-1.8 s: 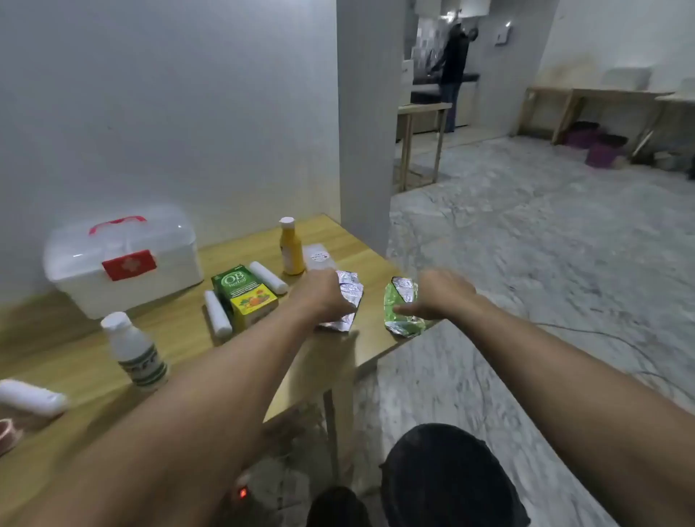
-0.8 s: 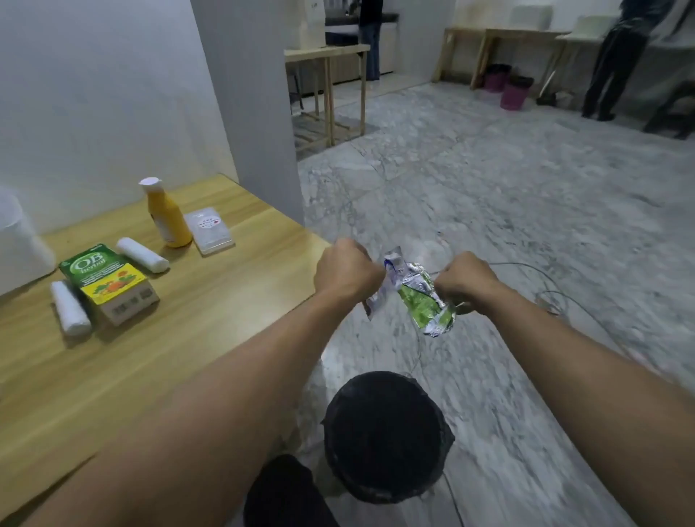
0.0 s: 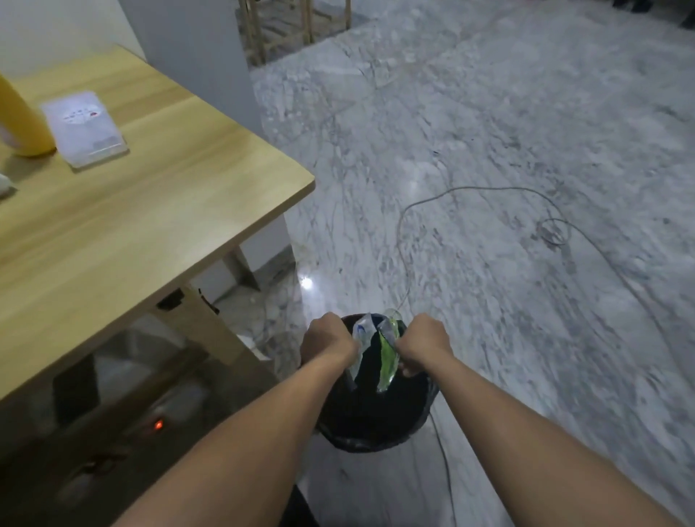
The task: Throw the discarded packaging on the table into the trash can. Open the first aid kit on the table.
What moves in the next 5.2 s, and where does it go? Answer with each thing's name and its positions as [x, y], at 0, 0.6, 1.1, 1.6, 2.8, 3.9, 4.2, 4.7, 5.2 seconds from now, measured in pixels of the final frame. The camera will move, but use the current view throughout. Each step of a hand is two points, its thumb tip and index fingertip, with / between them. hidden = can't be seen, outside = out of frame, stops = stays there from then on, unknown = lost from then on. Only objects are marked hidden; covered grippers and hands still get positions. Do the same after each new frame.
silver foil wrapper: [361, 343] [336, 437] hidden hidden hidden hidden hidden hidden hidden
green foil wrapper: [388, 353] [366, 419] [366, 419] hidden hidden hidden hidden hidden hidden
left hand: [347, 339]/[345, 344] [373, 286]/[343, 283] [144, 142]/[132, 112] outside outside outside outside outside outside
right hand: [409, 346]/[404, 353] [391, 280]/[395, 271] [277, 140]/[277, 114] outside outside outside unknown

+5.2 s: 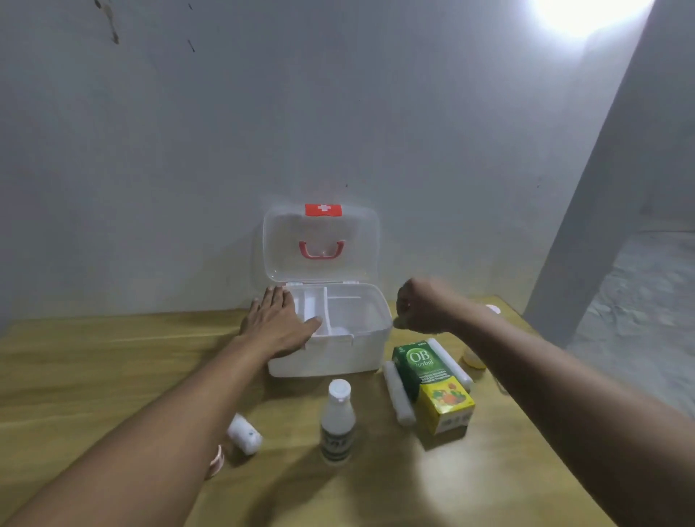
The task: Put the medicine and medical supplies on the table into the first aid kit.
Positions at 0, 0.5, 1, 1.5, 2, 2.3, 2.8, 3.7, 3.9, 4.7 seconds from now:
green and yellow medicine box: [432, 386] [445, 364] [375, 299] [342, 323] stops
flat clear plastic case: [510, 370] [510, 370] [510, 370] [510, 370] [510, 370] [510, 370] [510, 370] [517, 292] [457, 261] [339, 321]
left hand: [317, 314]/[285, 285] [309, 319]/[285, 287] [308, 319]/[286, 287] [311, 318]/[286, 287] [311, 318]/[289, 288] [316, 311]/[291, 280] [328, 307]/[301, 284] [329, 309]/[313, 284] [330, 307]/[315, 275] [324, 305]/[311, 281]
right hand: [398, 321]/[406, 319] [428, 361]/[446, 346] [373, 296]/[380, 282] [339, 330]/[335, 308] [342, 336]/[340, 319] [402, 291]/[394, 284] [453, 326]/[447, 314] [531, 309]/[541, 301] [480, 279]/[478, 266] [337, 332]/[337, 299]

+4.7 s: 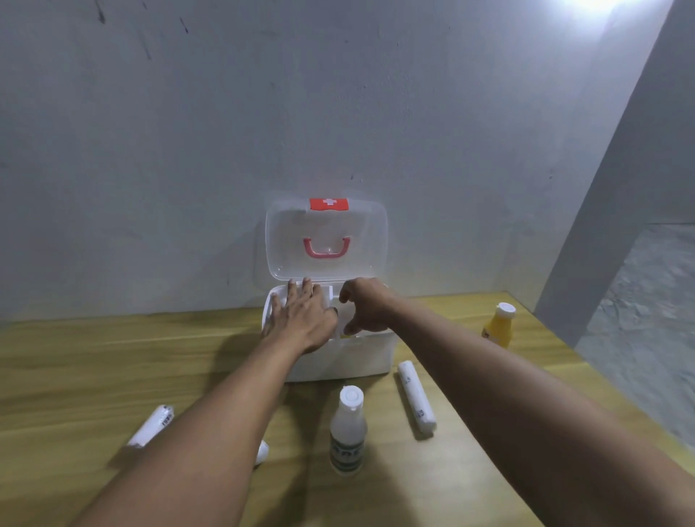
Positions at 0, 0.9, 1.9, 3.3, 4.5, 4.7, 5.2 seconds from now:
yellow bottle with white cap: [500, 327] [502, 343] [354, 327] stops
white bottle with green label: [347, 430] [347, 430] [347, 430] [372, 309] [371, 313] [371, 313] hidden
white gauze roll: [417, 398] [417, 398] [417, 398] [417, 398] [417, 407] [429, 404] [378, 304]
white gauze roll: [460, 365] [460, 365] [460, 365] [460, 365] [439, 410] [447, 405] [391, 301]
left hand: [329, 304]/[315, 279] [333, 307]/[324, 287] [316, 309]/[327, 283] stops
right hand: [343, 332]/[343, 297] [488, 313]/[488, 303] [350, 317]/[347, 302] [375, 288]/[373, 277] [402, 369]/[415, 368] [416, 370]/[417, 356] [370, 301]/[380, 277]

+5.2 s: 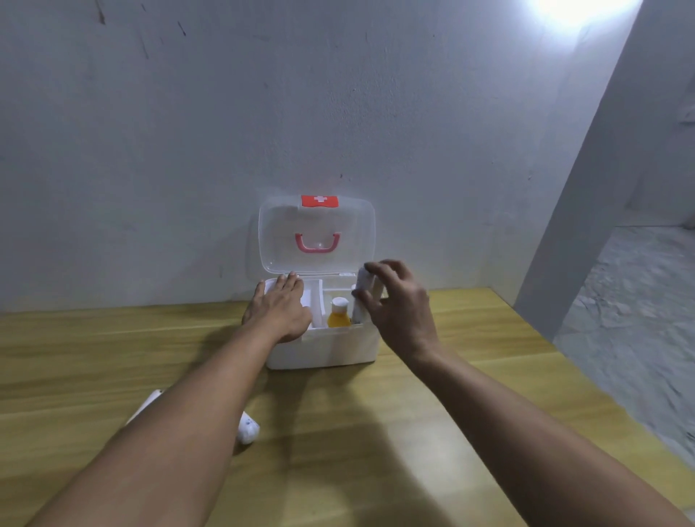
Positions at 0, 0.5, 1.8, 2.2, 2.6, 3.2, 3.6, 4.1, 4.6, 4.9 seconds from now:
white gauze roll: [248, 428] [248, 428] [248, 428] [235, 421] [234, 354] [300, 304] [311, 306] stops
white gauze roll: [146, 405] hidden [132, 400] [192, 396] [204, 337] [273, 281] [279, 290] [282, 297] stops
pair of red and white tape rolls: hidden hidden [197, 452] [197, 452] [197, 452] [197, 452] [197, 452] [197, 452] [197, 444] [211, 404]
left hand: [303, 302]/[297, 272] [308, 293]/[298, 270] [167, 396]/[171, 387] [248, 391]/[221, 384] [238, 329]/[244, 324] [308, 289]/[291, 283] [282, 286]/[289, 281] [240, 312]/[236, 307] [202, 466]/[211, 426] [204, 423]/[222, 413]
right hand: [357, 291]/[366, 269] [359, 300]/[356, 288] [322, 328]/[333, 284] [323, 331]/[334, 284] [323, 329]/[333, 285] [321, 331]/[334, 285] [322, 329]/[334, 284] [323, 332]/[335, 286] stops

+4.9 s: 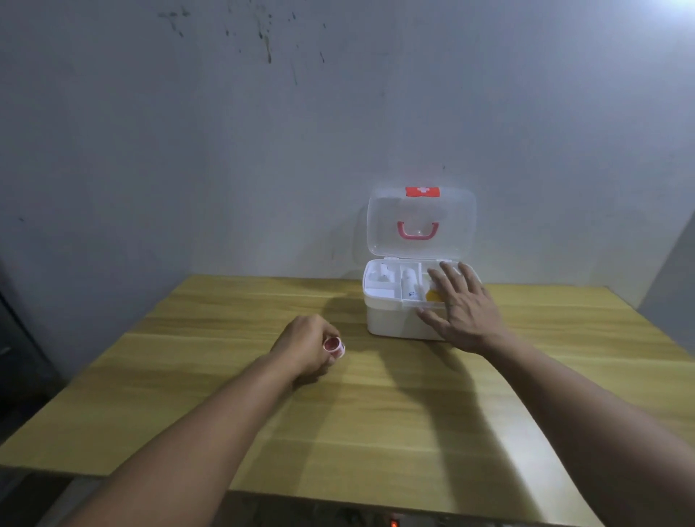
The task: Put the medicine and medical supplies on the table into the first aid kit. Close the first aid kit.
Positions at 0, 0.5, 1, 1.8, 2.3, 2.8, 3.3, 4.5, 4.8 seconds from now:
translucent first aid kit with red latch: [420, 269] [420, 269] [420, 269] [420, 269] [422, 273] [421, 272] [418, 293] stops
pair of red and white tape rolls: [331, 347] [387, 279] [391, 289] hidden hidden hidden [394, 297] stops
left hand: [325, 361]/[338, 356] [385, 284]/[390, 274] [388, 287]/[398, 264] [391, 276]/[379, 251] [407, 280]/[387, 260] [410, 269]/[373, 237] [398, 253]/[392, 246] [411, 313]/[392, 258] [415, 316]/[395, 263]
right hand: [421, 306]/[433, 268] [418, 305]/[432, 266] [419, 307]/[433, 267] [435, 297]/[437, 254] [439, 208]/[439, 185] [438, 189]/[437, 189] [437, 279]/[433, 275] [435, 312]/[445, 267] [434, 314]/[444, 268]

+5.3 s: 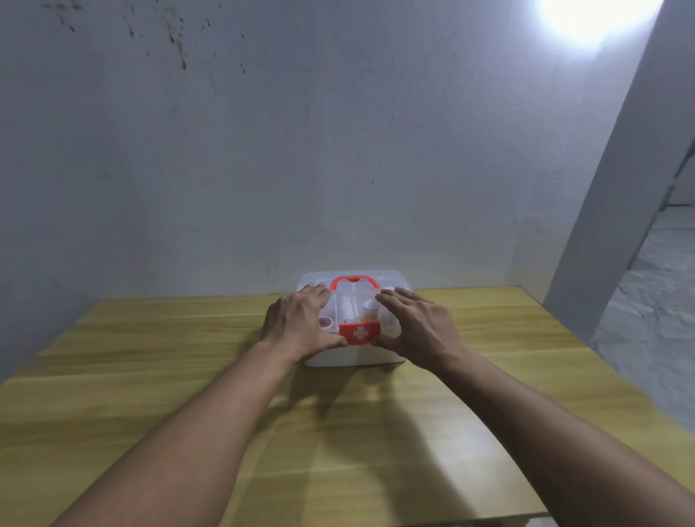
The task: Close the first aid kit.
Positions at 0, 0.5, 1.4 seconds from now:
translucent first aid kit with red latch: [354, 318] [353, 316] [347, 287]
left hand: [351, 339]/[327, 283] [342, 338]/[328, 282] [329, 302]/[327, 257]
right hand: [369, 338]/[377, 290] [376, 332]/[376, 285] [376, 299]/[368, 262]

